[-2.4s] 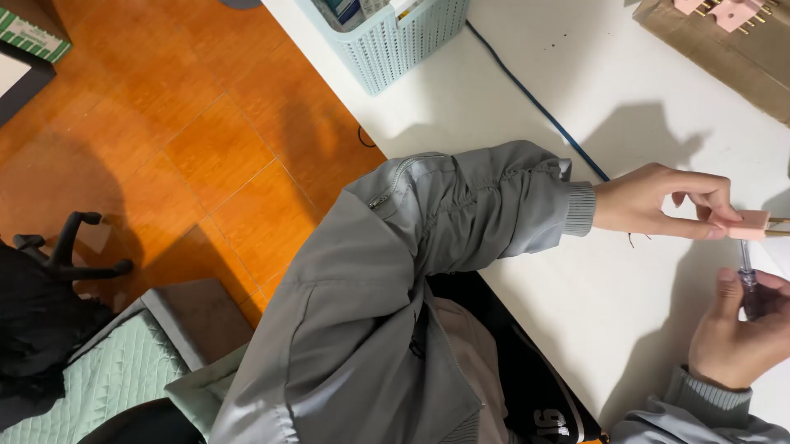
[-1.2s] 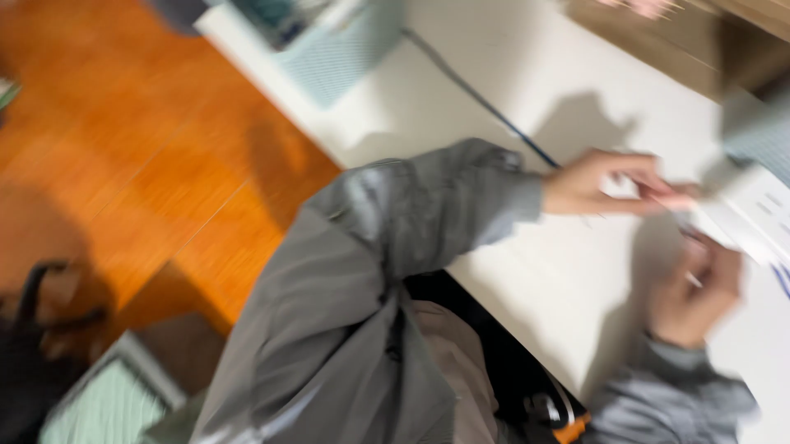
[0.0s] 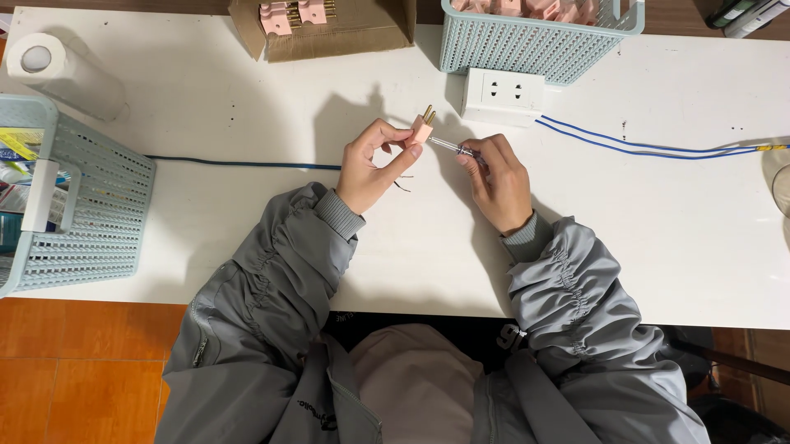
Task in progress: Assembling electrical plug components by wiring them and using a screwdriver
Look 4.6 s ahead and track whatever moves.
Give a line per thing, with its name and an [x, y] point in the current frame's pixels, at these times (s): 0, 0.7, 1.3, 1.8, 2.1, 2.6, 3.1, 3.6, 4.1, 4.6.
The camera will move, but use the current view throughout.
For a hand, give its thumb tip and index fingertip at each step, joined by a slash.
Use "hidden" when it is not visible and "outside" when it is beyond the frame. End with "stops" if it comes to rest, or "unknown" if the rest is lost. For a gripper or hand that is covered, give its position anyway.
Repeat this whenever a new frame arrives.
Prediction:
pink two-pin plug: [421, 131] [418, 134] [403, 127] [334, 39] [315, 19] stops
pink two-pin plug body: hidden hidden hidden hidden hidden hidden hidden outside [460, 110] [417, 141]
left hand: [419, 149]/[410, 138] [412, 146]/[408, 137] [388, 126]/[405, 103] [344, 116]/[350, 69] [341, 112]/[350, 70] [345, 107]/[349, 81] [401, 178]/[389, 169] [384, 154]/[372, 150] [415, 154]/[420, 119] [418, 145]/[424, 139]
right hand: [460, 155]/[465, 150] [453, 160]/[448, 168] [418, 120]/[421, 95] [338, 38]/[337, 24] [319, 20]/[319, 10] [334, 30]/[334, 17] outside [526, 4]/outside [455, 131]/[464, 107] [450, 161]/[451, 135]

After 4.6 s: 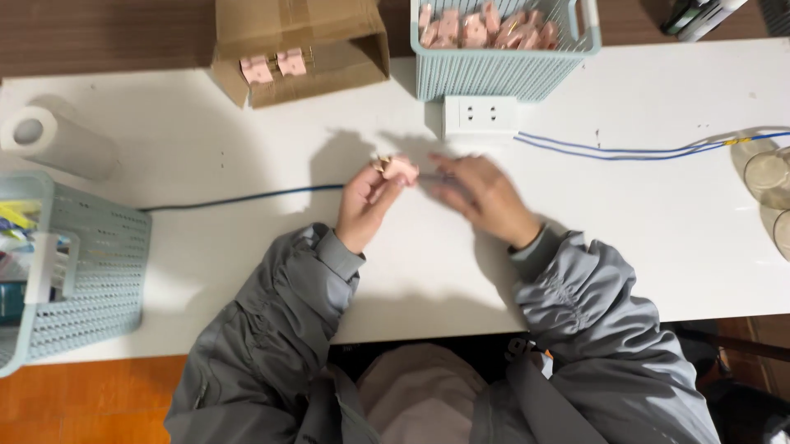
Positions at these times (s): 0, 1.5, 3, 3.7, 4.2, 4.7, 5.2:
clear-handled tester screwdriver: [442, 180] [458, 174] [429, 193] [426, 193] [428, 194] [426, 194] [433, 190]
pink two-pin plug body: [400, 170] [412, 192] [419, 206] stops
left hand: [401, 175]/[407, 168] [424, 204]/[416, 181] [430, 223]/[414, 204] [427, 223]/[418, 196] stops
right hand: [434, 186]/[432, 161] [465, 179]/[465, 151] [425, 194]/[420, 179] [427, 200]/[417, 182] stops

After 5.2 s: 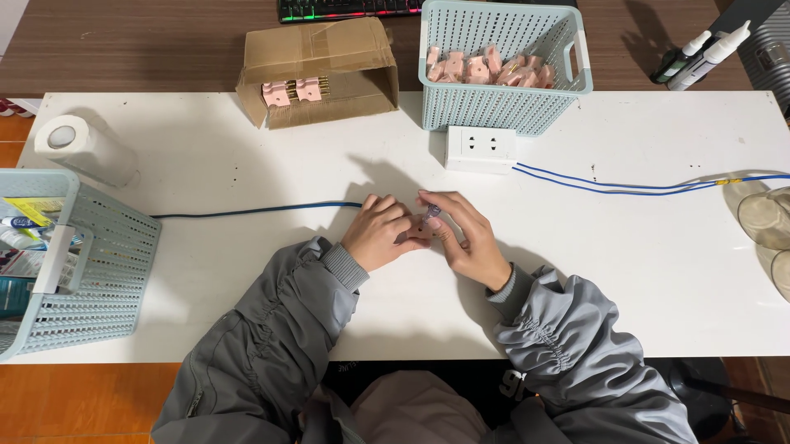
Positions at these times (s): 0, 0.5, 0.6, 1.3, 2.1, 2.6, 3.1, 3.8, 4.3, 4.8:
clear-handled tester screwdriver: [432, 213] [429, 214] [430, 215] [427, 216] [427, 216] [428, 217] [437, 206] [471, 217] [450, 242] [443, 244]
pink two-pin plug body: [420, 229] [419, 230] [419, 229] [417, 230] [417, 227] [416, 231] [421, 227] [412, 212] [382, 185] [381, 184]
left hand: [425, 246]/[419, 221] [427, 245]/[420, 223] [427, 244]/[420, 223] [426, 243]/[420, 222] [425, 243]/[418, 222] [422, 241]/[418, 222] [422, 239]/[418, 222] [408, 202]/[417, 188] [372, 175]/[379, 164] [373, 175]/[380, 162]
right hand: [426, 221]/[420, 196] [429, 220]/[422, 198] [426, 222]/[421, 198] [425, 222]/[422, 197] [427, 222]/[423, 198] [425, 223]/[422, 197] [440, 212]/[437, 183] [445, 209]/[446, 195] [429, 237]/[418, 232] [423, 236]/[418, 230]

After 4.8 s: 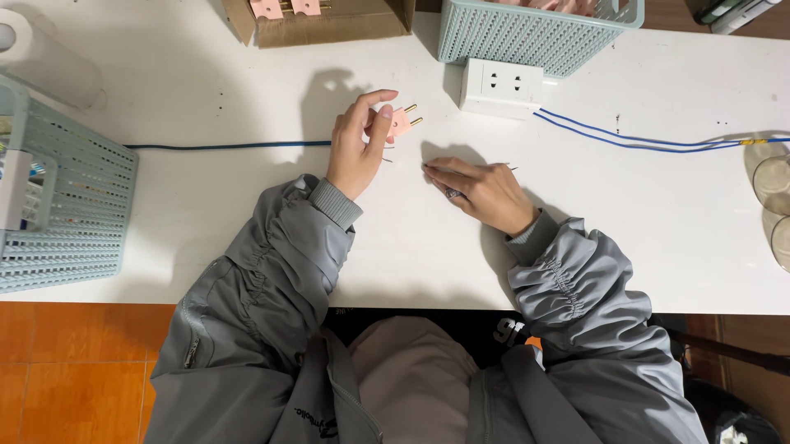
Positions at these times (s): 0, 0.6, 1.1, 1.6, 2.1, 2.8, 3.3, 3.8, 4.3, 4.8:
clear-handled tester screwdriver: [457, 192] [465, 177] [460, 183] [461, 186] [500, 162] [495, 165] [496, 164] [499, 160] [498, 148] [545, 122]
pink two-pin plug body: [395, 122] [428, 169] [429, 181] [428, 184] [432, 184] [431, 185] [432, 181] [434, 186] stops
small metal screw: [425, 166] [422, 150] stops
left hand: [387, 111]/[394, 95] [427, 155]/[434, 137] [429, 195]/[437, 158] [423, 194]/[435, 150] [433, 195]/[432, 167] [437, 195]/[432, 177] [438, 193]/[432, 176] [440, 197]/[435, 180] [442, 196]/[436, 179] [435, 167]/[430, 150]
right hand: [436, 183]/[430, 176] [434, 184]/[437, 154] [437, 195]/[441, 170] [436, 200]/[438, 173] [466, 168]/[474, 145] [468, 167]/[474, 142] [470, 167]/[475, 141] [481, 168]/[479, 135] [485, 155]/[489, 126] [530, 124]/[546, 107]

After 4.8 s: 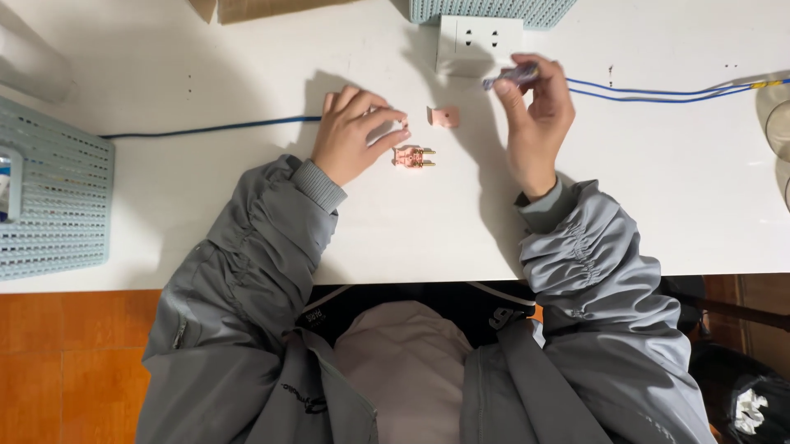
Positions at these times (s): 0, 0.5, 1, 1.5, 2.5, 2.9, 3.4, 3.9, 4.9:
clear-handled tester screwdriver: [512, 76] [490, 87] [459, 91] [469, 90] stops
dark blue cable with stripped ends: [235, 126] [233, 125] [227, 132] [243, 145] stops
left hand: [410, 137]/[405, 119] [391, 121]/[387, 99] [354, 124]/[345, 124] [395, 135]/[394, 131] [409, 139]/[404, 140] [408, 141]/[405, 143] [403, 140]/[397, 146] [397, 127]/[386, 136] [396, 131]/[387, 138]
right hand: [499, 81]/[516, 61] [479, 91]/[501, 79] [470, 96]/[471, 85] [414, 146]/[418, 125] [417, 139]/[419, 124] [416, 141]/[418, 137] [418, 141]/[422, 134] [413, 148]/[425, 120] [418, 154]/[427, 131]

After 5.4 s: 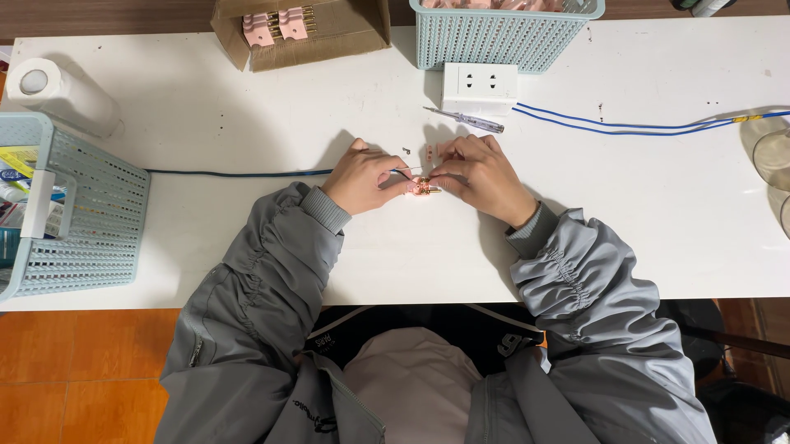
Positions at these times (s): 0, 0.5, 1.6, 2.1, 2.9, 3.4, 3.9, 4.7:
left hand: [411, 186]/[407, 177] [410, 183]/[406, 177] [419, 186]/[413, 183] [403, 164]/[395, 172] [403, 171]/[393, 180] [405, 175]/[397, 185] [412, 187]/[404, 179] [407, 195]/[415, 180]
right hand: [430, 183]/[436, 176] [433, 182]/[437, 179] [420, 183]/[419, 175] [430, 168]/[430, 163] [425, 172]/[425, 167] [426, 175]/[425, 171] [423, 182]/[425, 179] [433, 180]/[430, 180]

